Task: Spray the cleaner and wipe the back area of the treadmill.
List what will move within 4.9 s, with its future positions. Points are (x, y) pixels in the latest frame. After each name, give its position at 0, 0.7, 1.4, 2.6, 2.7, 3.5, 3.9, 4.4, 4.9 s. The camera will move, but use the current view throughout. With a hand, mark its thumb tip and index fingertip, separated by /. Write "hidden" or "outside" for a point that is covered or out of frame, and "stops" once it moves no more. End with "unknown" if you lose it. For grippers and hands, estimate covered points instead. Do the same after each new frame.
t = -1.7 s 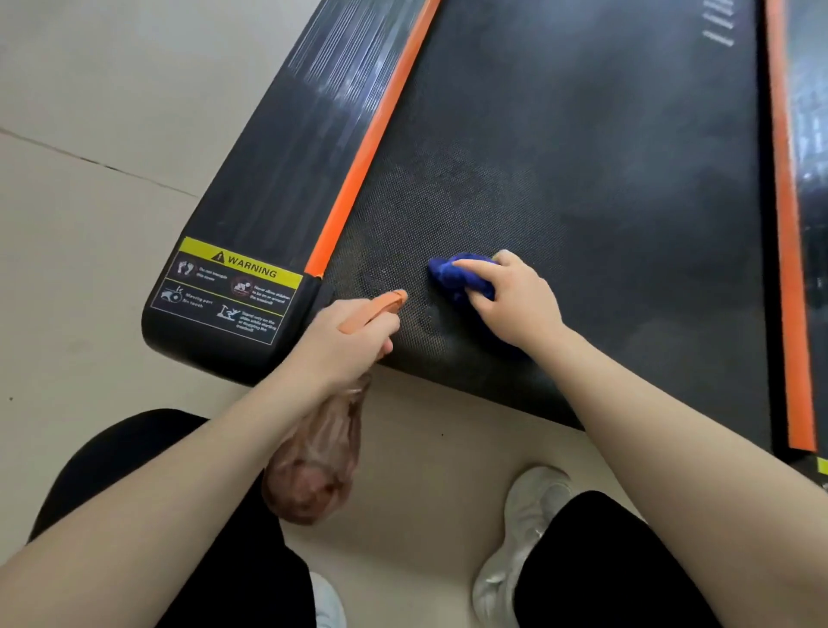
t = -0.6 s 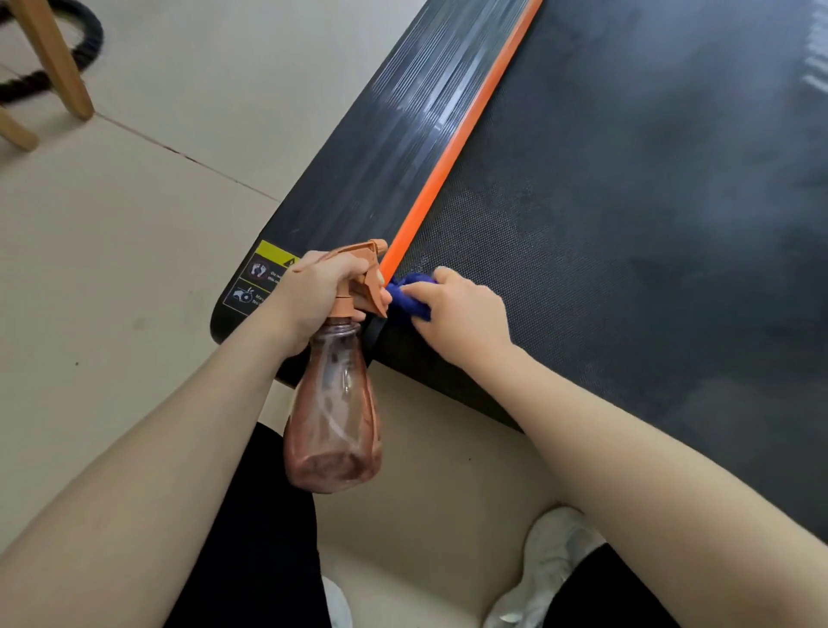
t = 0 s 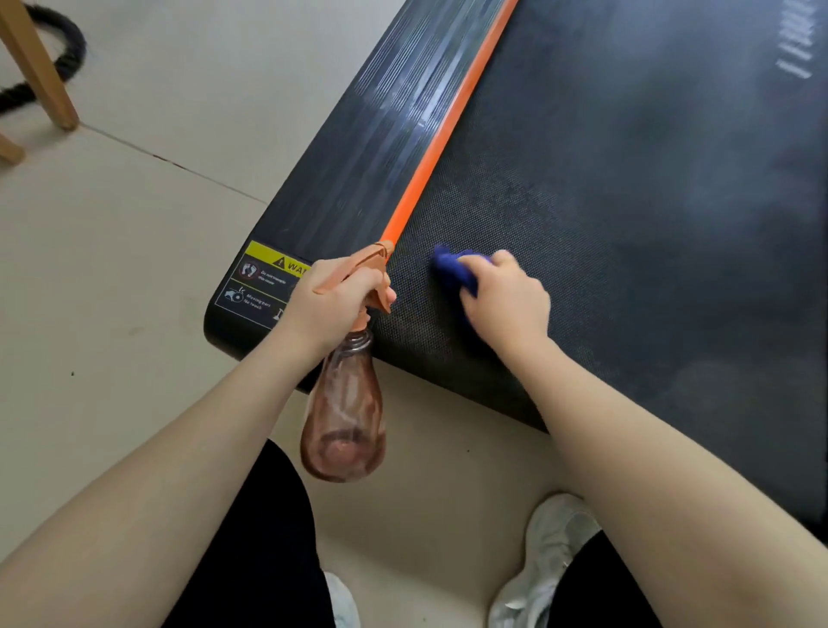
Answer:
pink spray bottle: (347, 386) (396, 369) (434, 416) (581, 471) (599, 483) (728, 521) (708, 563) (765, 446) (759, 366)
blue cloth: (453, 269) (491, 322) (574, 350) (662, 388) (718, 370) (824, 402) (777, 404) (748, 320) (767, 290)
left hand: (379, 273)/(398, 279) (467, 285)/(470, 295) (479, 324)/(476, 335) (634, 386)/(641, 368) (647, 398)/(658, 393) (796, 432)/(805, 445) (773, 466)/(747, 469) outside outside
right hand: (463, 278)/(462, 254) (493, 359)/(491, 313) (581, 344)/(581, 306) (674, 385)/(656, 346) (743, 354)/(724, 322) outside/(826, 339) (796, 396)/(771, 362) (763, 332)/(750, 300) (790, 317)/(773, 290)

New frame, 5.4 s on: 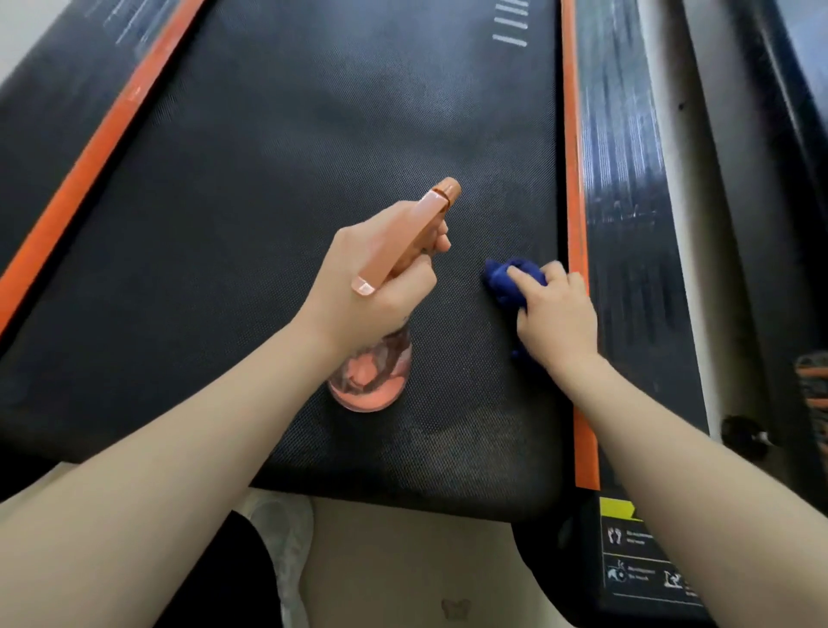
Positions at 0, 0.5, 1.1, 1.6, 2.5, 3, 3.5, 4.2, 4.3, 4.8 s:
pink spray bottle: (379, 343) (379, 358) (331, 394) (271, 405) (348, 407) (346, 405) (307, 467) (270, 616) (231, 617) (129, 580)
blue cloth: (510, 285) (502, 336) (449, 353) (423, 336) (517, 265) (501, 292) (457, 350) (339, 424) (405, 389) (339, 410)
left hand: (418, 259)/(444, 238) (417, 280)/(453, 238) (386, 320)/(430, 291) (353, 328)/(399, 298) (422, 321)/(460, 292) (417, 321)/(463, 290) (350, 371)/(388, 286) (276, 532)/(302, 460) (234, 538)/(263, 467) (131, 509)/(139, 457)
right hand: (529, 308)/(518, 275) (518, 349)/(516, 325) (469, 377)/(462, 347) (435, 348)/(437, 324) (541, 276)/(536, 256) (503, 311)/(509, 290) (465, 371)/(469, 353) (369, 466)/(371, 448) (414, 405)/(415, 389) (342, 421)/(352, 400)

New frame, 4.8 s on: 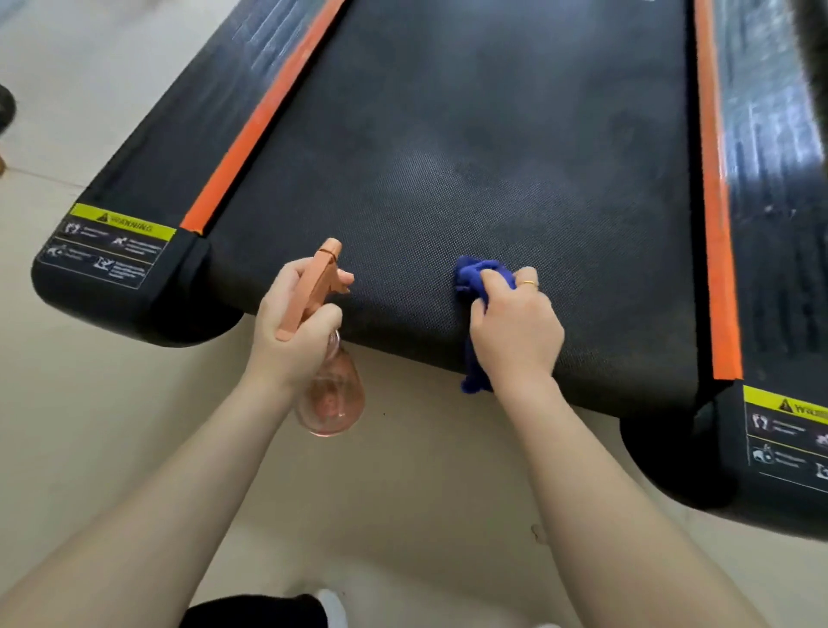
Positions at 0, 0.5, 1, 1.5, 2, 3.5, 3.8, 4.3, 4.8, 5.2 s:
pink spray bottle: (327, 365) (232, 395) (219, 388) (212, 399) (267, 403) (524, 484) (510, 460) (515, 436) (498, 439) (470, 446)
blue cloth: (475, 291) (394, 279) (339, 292) (324, 311) (375, 358) (598, 363) (635, 324) (643, 325) (590, 350) (565, 359)
left hand: (329, 315)/(348, 263) (232, 346)/(254, 300) (224, 333)/(234, 293) (211, 345)/(217, 298) (273, 351)/(291, 306) (575, 408)/(568, 405) (557, 382)/(551, 381) (558, 374)/(574, 362) (545, 379)/(544, 366) (509, 385)/(512, 371)
right hand: (478, 299)/(485, 286) (398, 308)/(403, 288) (364, 318)/(347, 282) (346, 312)/(320, 301) (385, 346)/(376, 354) (624, 396)/(605, 367) (663, 343)/(654, 322) (671, 323)/(662, 292) (620, 370)/(606, 352) (579, 389)/(576, 362)

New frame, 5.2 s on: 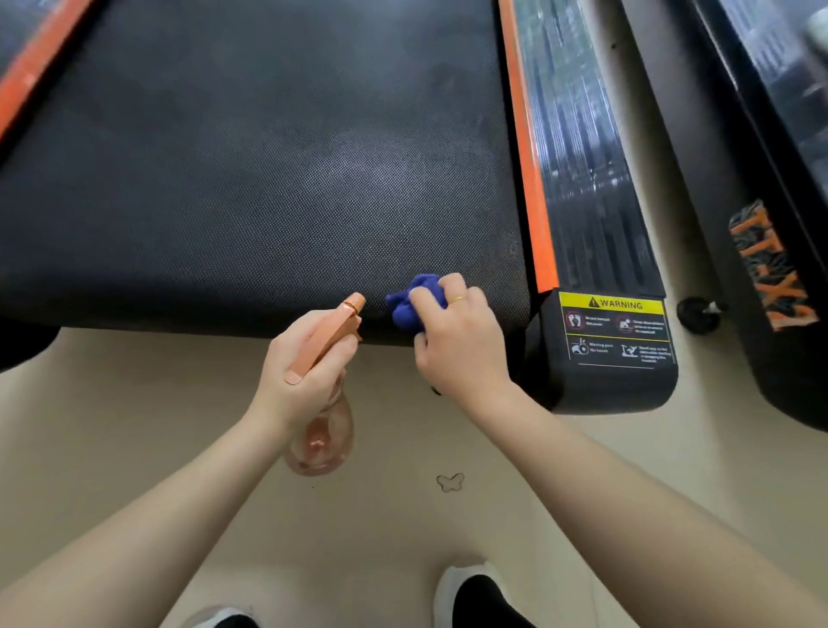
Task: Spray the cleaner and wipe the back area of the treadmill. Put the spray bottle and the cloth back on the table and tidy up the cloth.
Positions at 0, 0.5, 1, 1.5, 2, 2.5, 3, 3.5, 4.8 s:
pink spray bottle: (326, 408) (320, 419) (381, 401) (511, 325) (496, 302) (503, 325) (347, 304) hidden hidden
blue cloth: (414, 303) (373, 328) (523, 323) (585, 296) (554, 192) (582, 249) (468, 257) (50, 150) hidden
left hand: (354, 337)/(360, 324) (335, 330)/(339, 294) (473, 308)/(495, 272) (597, 225)/(599, 218) (544, 189)/(552, 173) (545, 222)/(561, 199) (378, 195)/(386, 142) unknown
right hand: (430, 329)/(426, 305) (391, 339)/(382, 327) (549, 275)/(531, 263) (594, 287)/(570, 260) (551, 169)/(528, 167) (589, 229)/(564, 226) (436, 193)/(422, 198) outside/(130, 21) unknown

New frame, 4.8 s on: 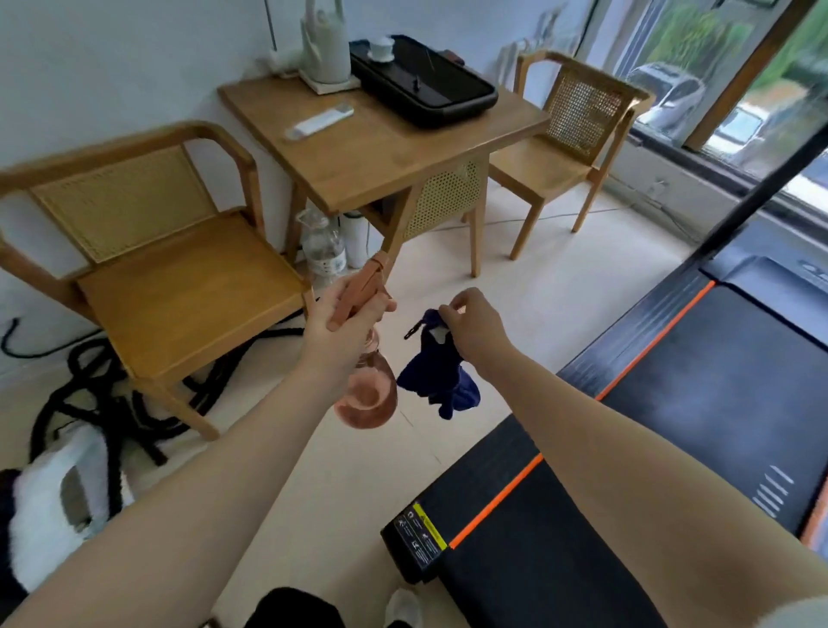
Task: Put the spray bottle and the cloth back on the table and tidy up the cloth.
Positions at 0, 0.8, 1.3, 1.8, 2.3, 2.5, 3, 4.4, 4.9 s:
pink spray bottle: (365, 363) (298, 70) (353, 52) outside stops
blue cloth: (437, 369) (388, 157) (413, 126) (444, 106) (450, 98) (451, 88) (468, 78) (428, 53) (427, 61)
left hand: (385, 289)/(380, 281) (337, 96)/(335, 86) (360, 86)/(347, 76) (409, 59)/(401, 39) (431, 54)/(436, 59) (432, 26)/(439, 30) (440, 31)/(457, 30) (422, 28)/(413, 36) (412, 18)/(418, 35)
right hand: (444, 303)/(449, 313) (407, 127)/(400, 126) (410, 73)/(410, 84) (418, 64)/(420, 78) (467, 75)/(466, 78) (468, 61)/(480, 75) (485, 43)/(486, 57) (452, 11)/(450, 2) (448, 29)/(445, 25)

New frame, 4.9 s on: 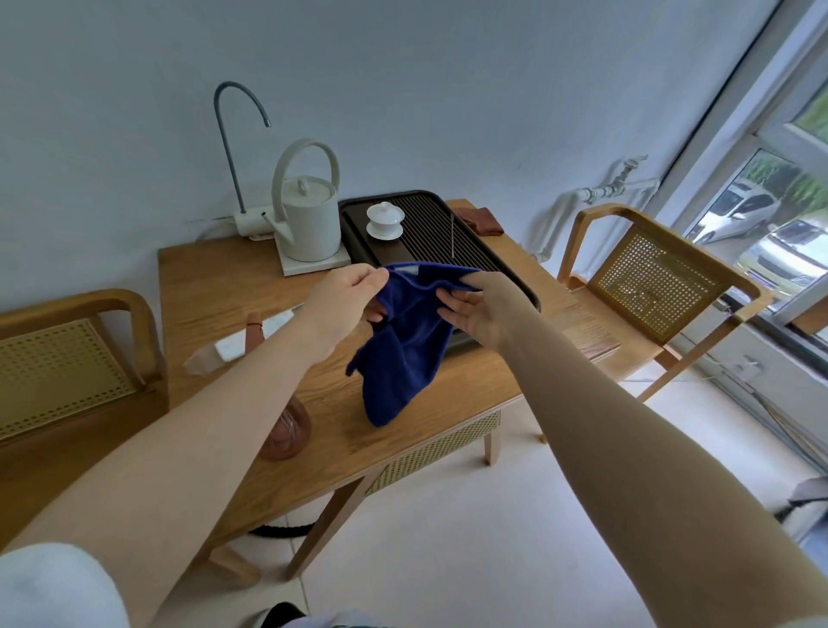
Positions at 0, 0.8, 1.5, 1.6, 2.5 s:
blue cloth: (405, 337) (374, 331) (404, 377) (403, 393) (366, 391)
left hand: (385, 273)/(394, 297) (353, 237)/(341, 260) (393, 341)/(378, 365) (385, 354)/(371, 377) (391, 423)/(356, 380)
right hand: (454, 284)/(448, 277) (421, 266)/(406, 262) (451, 348)/(453, 348) (445, 364)/(447, 364) (395, 416)/(392, 379)

